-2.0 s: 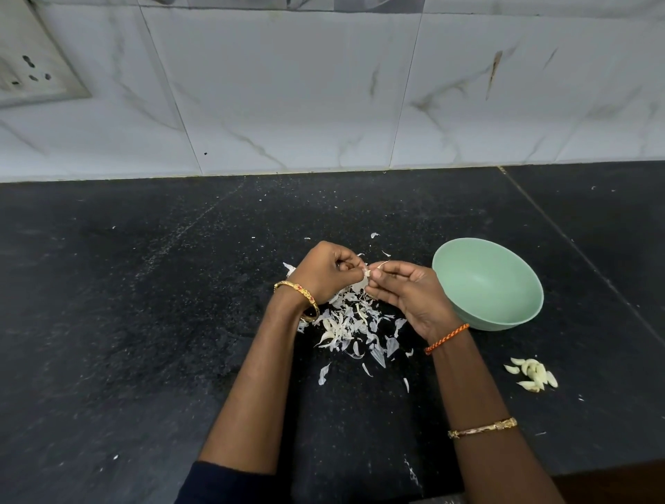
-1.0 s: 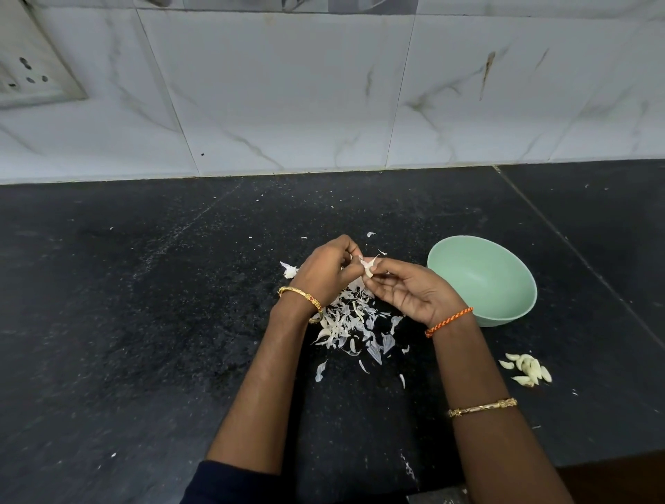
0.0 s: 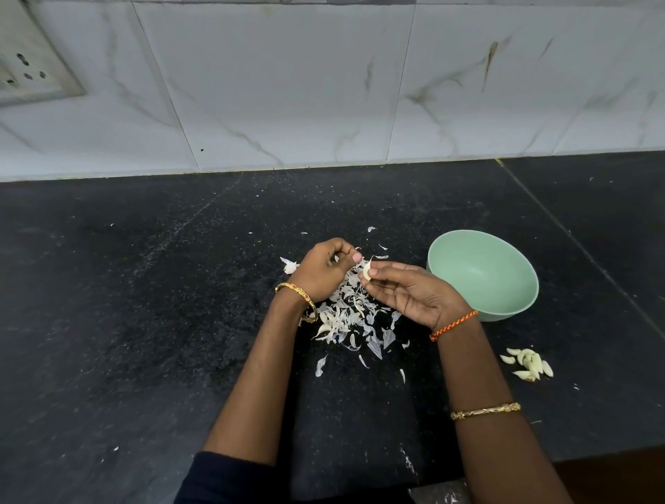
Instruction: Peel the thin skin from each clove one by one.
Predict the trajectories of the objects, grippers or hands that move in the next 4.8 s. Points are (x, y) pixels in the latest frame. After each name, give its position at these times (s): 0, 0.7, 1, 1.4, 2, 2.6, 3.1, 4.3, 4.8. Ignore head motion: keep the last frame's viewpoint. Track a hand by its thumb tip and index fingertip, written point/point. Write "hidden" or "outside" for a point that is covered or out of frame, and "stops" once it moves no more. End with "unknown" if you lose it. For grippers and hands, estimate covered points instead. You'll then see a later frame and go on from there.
garlic clove: (367, 272) (364, 262) (364, 262) (364, 258) (362, 260) (364, 260) (362, 255) stops
left hand: (359, 255)/(358, 261) (365, 269)/(364, 258) (361, 266)/(363, 262) (359, 261)/(358, 261) (357, 261)/(356, 257) (355, 247)/(359, 244) (335, 246)/(350, 246) (355, 256)/(358, 255) (355, 257)/(362, 256)
right hand: (368, 274)/(361, 267) (367, 259)/(364, 258) (366, 258)/(365, 258) (364, 255)/(366, 255) (367, 263)/(362, 257) (367, 261)/(363, 257) (367, 256)/(364, 254) stops

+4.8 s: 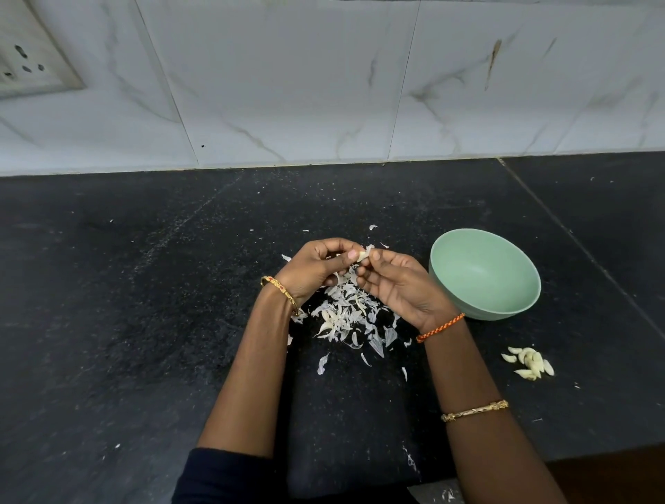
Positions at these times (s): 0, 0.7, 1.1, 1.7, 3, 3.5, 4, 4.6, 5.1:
garlic clove: (363, 255) (370, 247) (354, 238) (362, 255) (477, 351) (557, 372) hidden hidden hidden
left hand: (358, 255)/(365, 254) (366, 255)/(373, 241) (351, 243)/(359, 242) (356, 256)/(357, 252) (464, 346)/(468, 355) (518, 384)/(502, 342) (512, 357)/(517, 354) (294, 260)/(300, 265) (272, 237)/(280, 253)
right hand: (366, 253)/(357, 256) (370, 247)/(362, 249) (376, 243)/(371, 243) (368, 244)/(369, 252) (480, 354)/(482, 345) (567, 382)/(571, 373) (562, 363)/(556, 352) (346, 273)/(341, 272) (324, 282)/(317, 289)

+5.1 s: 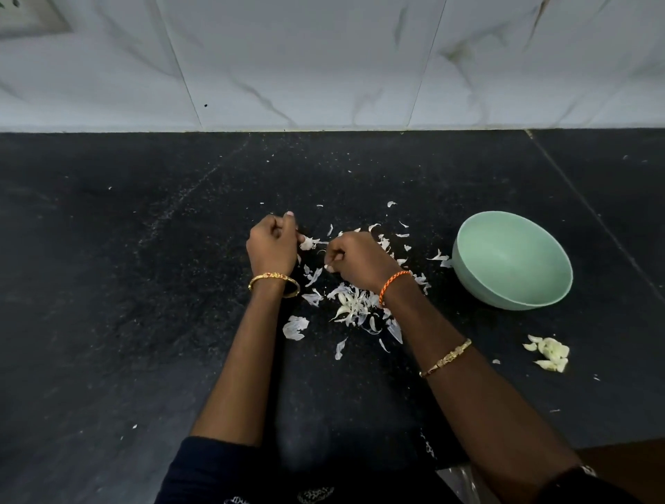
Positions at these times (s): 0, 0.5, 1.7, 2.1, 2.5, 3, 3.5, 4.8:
garlic clove: (328, 268) (346, 218) (361, 239) (362, 242) (370, 244) (373, 246) (382, 240) (383, 253)
left hand: (286, 213)/(295, 231) (339, 221)/(343, 225) (360, 234)/(356, 236) (358, 242)/(359, 242) (368, 240)/(365, 246) (368, 241)/(367, 252) (367, 241)/(364, 255) (380, 256)/(381, 257)
right hand: (340, 263)/(333, 270) (352, 221)/(348, 214) (366, 230)/(360, 228) (365, 244)/(364, 235) (372, 246)/(369, 240) (374, 249)/(372, 241) (385, 243)/(381, 235) (385, 256)/(381, 251)

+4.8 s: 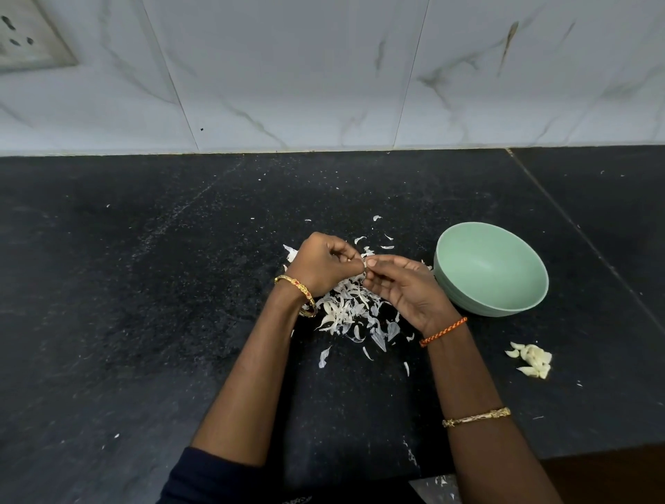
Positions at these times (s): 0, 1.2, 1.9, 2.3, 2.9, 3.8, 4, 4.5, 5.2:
left hand: (362, 265)/(362, 266) (335, 236)/(331, 257) (370, 262)/(374, 257) (375, 266)/(375, 268) (371, 266)/(365, 269) (356, 254)/(342, 268) (362, 265)/(361, 262) (364, 261)/(369, 260) (349, 246)/(351, 261)
right hand: (366, 265)/(363, 261) (375, 260)/(370, 259) (377, 256)/(374, 255) (375, 258)/(375, 258) (373, 260)/(371, 260) (371, 267)/(368, 263) (374, 264)/(372, 260) (373, 264)/(372, 258) (369, 263)/(367, 258)

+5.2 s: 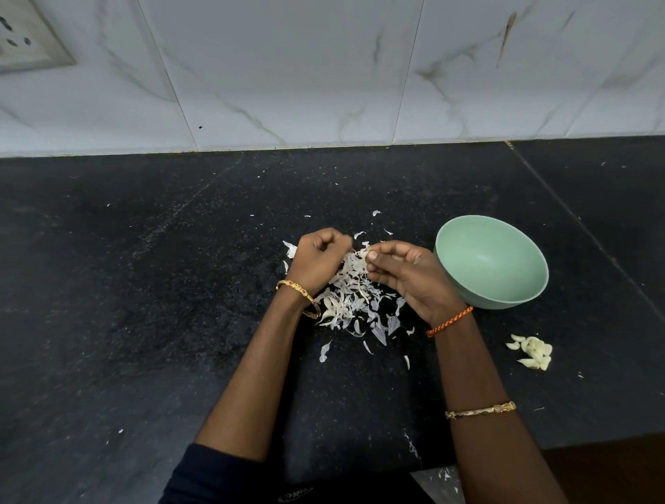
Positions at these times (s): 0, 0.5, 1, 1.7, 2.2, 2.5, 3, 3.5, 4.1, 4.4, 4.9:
garlic clove: (367, 253) (364, 250) (359, 251) (364, 252) (359, 249) (359, 248) (359, 256) (362, 254) (365, 258) (367, 263) (369, 266)
left hand: (348, 241)/(350, 255) (360, 252)/(362, 245) (354, 257)/(354, 253) (361, 253)/(366, 251) (353, 252)/(363, 244) (353, 250)/(363, 246) (358, 257)/(347, 232) (358, 259)/(362, 254) (362, 263)/(365, 260) (364, 270)/(366, 263) (365, 270)/(367, 265)
right hand: (368, 258)/(366, 253) (366, 251)/(365, 248) (360, 253)/(358, 252) (361, 252)/(362, 259) (371, 248)/(375, 254) (366, 251)/(363, 241) (360, 257)/(357, 251) (362, 258)/(360, 246) (367, 260)/(369, 256) (366, 260)/(366, 263) (368, 265)/(371, 265)

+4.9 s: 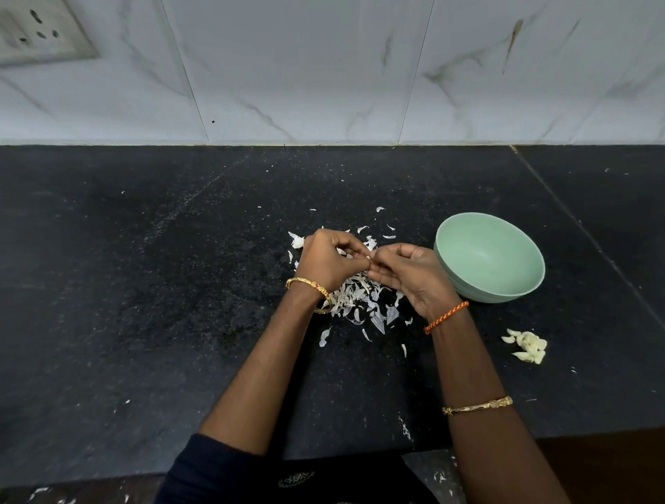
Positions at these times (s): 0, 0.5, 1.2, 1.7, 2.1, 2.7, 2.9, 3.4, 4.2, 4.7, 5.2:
left hand: (367, 260)/(369, 256) (361, 253)/(363, 249) (367, 256)/(365, 253) (372, 258)/(364, 257) (368, 254)/(365, 254) (371, 265)/(362, 266) (372, 266)/(365, 269) (370, 266)/(370, 267) (369, 250)/(368, 245) (367, 254)/(369, 249) (358, 258)/(352, 279)
right hand: (369, 255)/(372, 256) (376, 252)/(374, 249) (369, 254)/(372, 245) (370, 253)/(368, 243) (371, 255)/(369, 243) (369, 263)/(365, 254) (372, 267)/(369, 258) (375, 262)/(376, 256) (381, 248)/(380, 236) (369, 253)/(373, 251) (381, 275)/(375, 266)

